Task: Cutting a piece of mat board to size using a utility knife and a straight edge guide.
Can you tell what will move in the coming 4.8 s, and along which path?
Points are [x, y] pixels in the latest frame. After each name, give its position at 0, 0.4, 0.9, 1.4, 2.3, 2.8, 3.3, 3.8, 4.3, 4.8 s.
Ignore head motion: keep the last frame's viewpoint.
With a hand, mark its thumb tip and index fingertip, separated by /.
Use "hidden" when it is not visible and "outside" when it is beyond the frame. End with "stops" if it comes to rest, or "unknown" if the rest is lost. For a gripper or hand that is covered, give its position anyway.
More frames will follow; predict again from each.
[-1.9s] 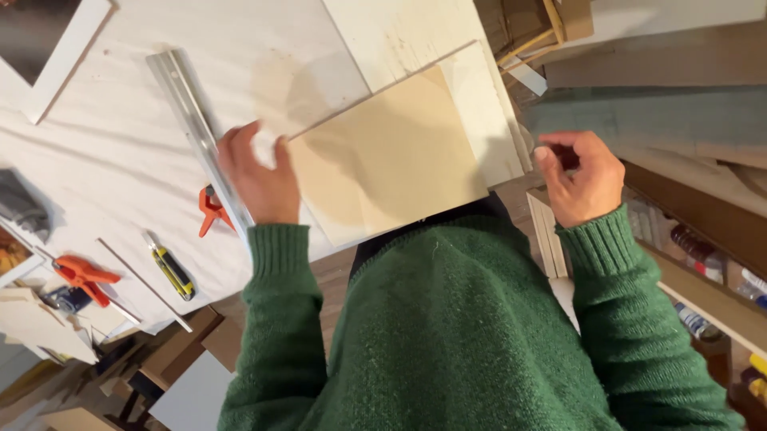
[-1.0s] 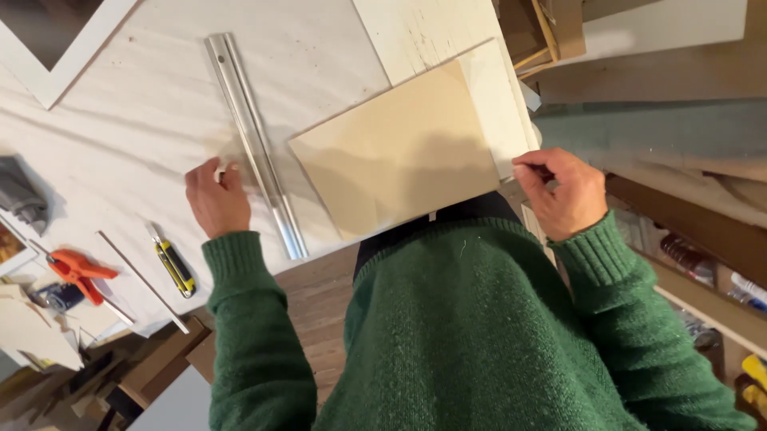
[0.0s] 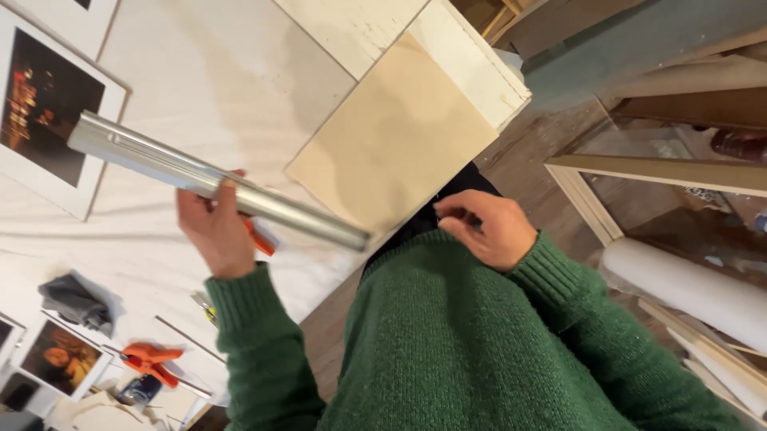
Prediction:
metal straight edge ruler: [219, 186] [392, 148] [442, 132] [444, 123] [447, 119] [451, 119] [456, 114] [457, 110] [456, 117] [456, 117]
yellow and black utility knife: [210, 311] [210, 311] [210, 311] [210, 311] [210, 311] [210, 311] [210, 311] [210, 311] [210, 311] [225, 334]
left hand: [231, 183]/[217, 172] [381, 141]/[383, 135] [431, 176]/[423, 119] [437, 178]/[423, 117] [437, 179]/[423, 119] [436, 180]/[424, 120] [435, 181]/[418, 125] [434, 182]/[417, 127] [316, 201]/[282, 181] [240, 327]/[215, 337]
right hand: [445, 224]/[442, 204] [495, 216]/[488, 215] [515, 204]/[507, 206] [513, 199]/[505, 202] [512, 202]/[504, 207] [511, 202]/[503, 207] [513, 196]/[505, 200] [512, 189]/[505, 195] [575, 182]/[556, 187] [606, 177]/[580, 189]

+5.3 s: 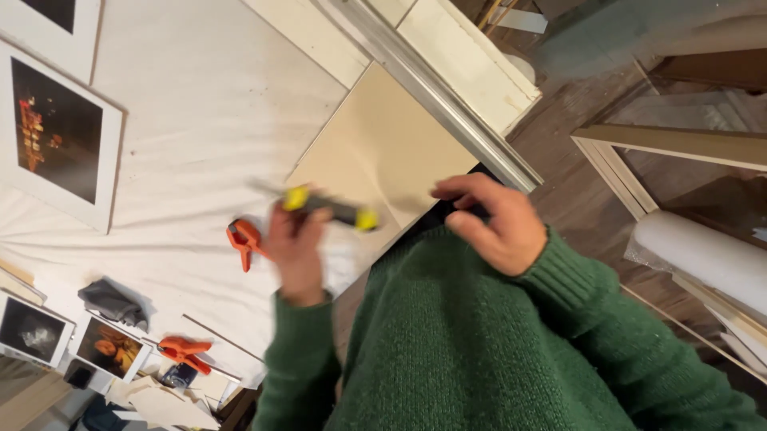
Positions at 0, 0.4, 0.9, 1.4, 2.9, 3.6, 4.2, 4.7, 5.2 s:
metal straight edge ruler: [429, 86] [429, 86] [429, 86] [429, 86] [429, 86] [409, 89] [406, 90] [407, 89] [392, 80]
yellow and black utility knife: [326, 208] [542, 154] [610, 157] [556, 76] [546, 152] [528, 171] [527, 169] [529, 165] [440, 83]
beige mat board: [383, 150] [383, 150] [383, 150] [375, 156] [363, 151] stops
left hand: [320, 213]/[305, 191] [467, 157]/[453, 121] [366, 126]/[336, 105] [306, 145]/[303, 145] [424, 153]/[405, 126] [446, 153]/[427, 109] stops
right hand: [459, 210]/[448, 191] [528, 189]/[534, 163] [569, 174]/[584, 162] [523, 107]/[530, 106] [551, 170]/[561, 139] [536, 196]/[535, 156] [532, 192]/[532, 156] [539, 194]/[533, 155] [463, 120]/[458, 76]

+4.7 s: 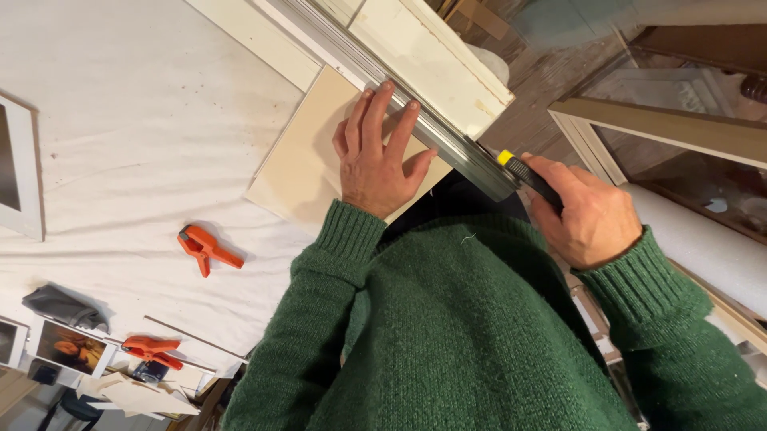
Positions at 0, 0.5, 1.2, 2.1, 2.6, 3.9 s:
yellow and black utility knife: [525, 175] [441, 102] [428, 96] [515, 171] [521, 179] [432, 92]
right hand: [533, 200]/[527, 158] [454, 126]/[449, 78] [442, 119]/[433, 75] [522, 189]/[521, 151] [533, 203]/[527, 162] [446, 112]/[441, 73]

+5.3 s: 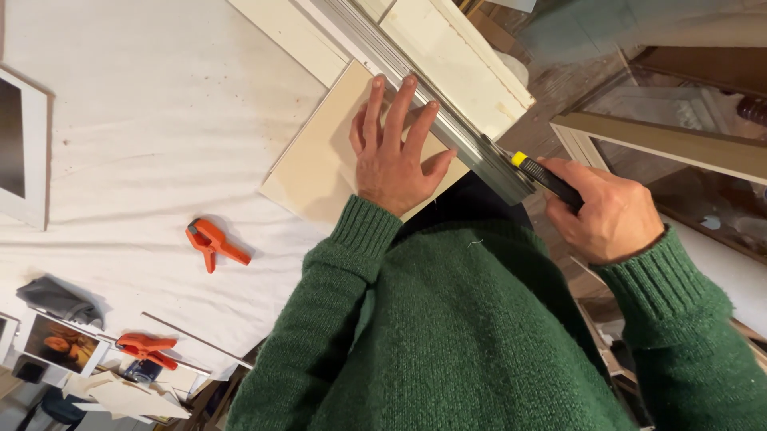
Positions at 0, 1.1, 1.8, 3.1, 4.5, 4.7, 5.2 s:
yellow and black utility knife: [541, 176] [585, 156] [418, 65] [626, 154] [405, 47] [407, 49] [542, 176]
left hand: [450, 147]/[432, 104] [475, 140]/[388, 82] [479, 146]/[384, 62] [492, 141]/[393, 63] stops
right hand: [552, 196]/[547, 159] [589, 180]/[594, 131] [440, 87]/[411, 38] [639, 191]/[641, 134] [420, 64]/[398, 27] [423, 65]/[402, 33] [549, 180]/[532, 149]

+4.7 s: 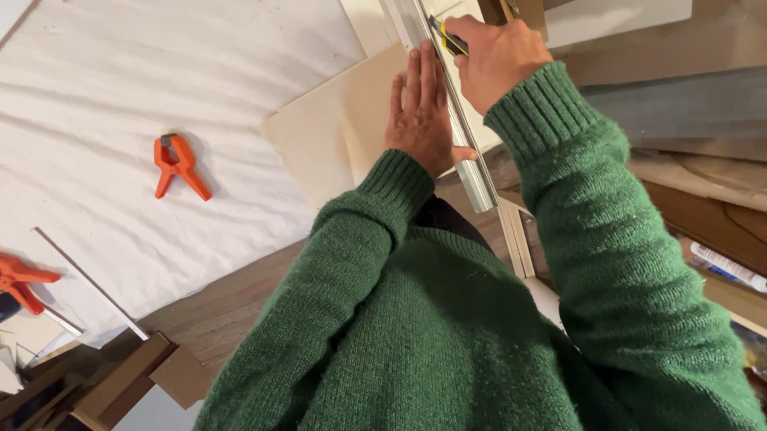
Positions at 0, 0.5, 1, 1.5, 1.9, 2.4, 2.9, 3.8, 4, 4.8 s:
yellow and black utility knife: [453, 42] [511, 196] [487, 106] [453, 42] [472, 93] [521, 164] [457, 39] [515, 194] [510, 151] [447, 45]
right hand: [460, 61]/[454, 27] [517, 199]/[509, 171] [488, 122]/[483, 87] [456, 57]/[452, 22] [480, 107]/[470, 80] [524, 176]/[516, 145] [460, 58]/[457, 21] [523, 206]/[513, 179] [515, 170]/[506, 133] [446, 64]/[445, 16]

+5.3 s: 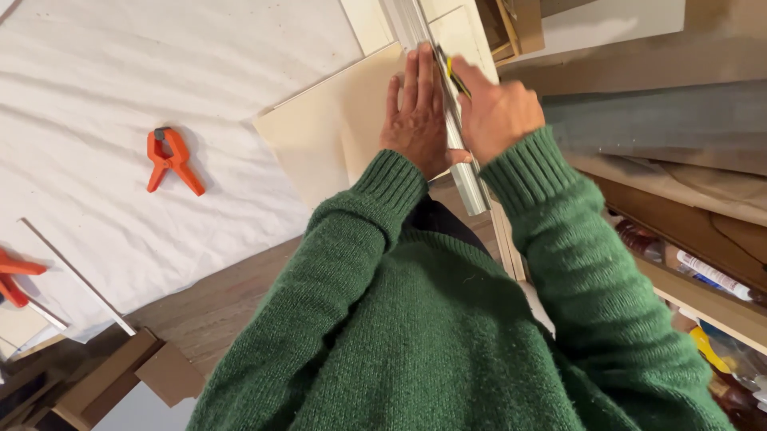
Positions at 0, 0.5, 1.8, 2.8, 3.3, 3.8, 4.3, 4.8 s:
metal straight edge ruler: [436, 87] [443, 94] [441, 89] [443, 81] [441, 78] [446, 75] [458, 85] [458, 85]
yellow and black utility knife: [457, 75] [514, 213] [472, 110] [473, 67] [454, 42] [516, 199] [541, 110] [534, 86]
beige mat board: [357, 125] [357, 125] [357, 125] [357, 125] [357, 125] [357, 125] [357, 125] [373, 150]
left hand: [473, 161]/[431, 58] [469, 160]/[430, 64] [478, 155]/[434, 59] [470, 155]/[431, 53] [475, 154]/[433, 50] [476, 152]/[435, 53] [464, 157]/[419, 61] [360, 192]/[360, 162]
right hand: [461, 99]/[459, 54] [519, 226]/[513, 195] [477, 130]/[473, 91] [471, 82]/[471, 40] [457, 63]/[454, 24] [522, 218]/[515, 187] [518, 133]/[538, 130] [513, 110]/[531, 110]

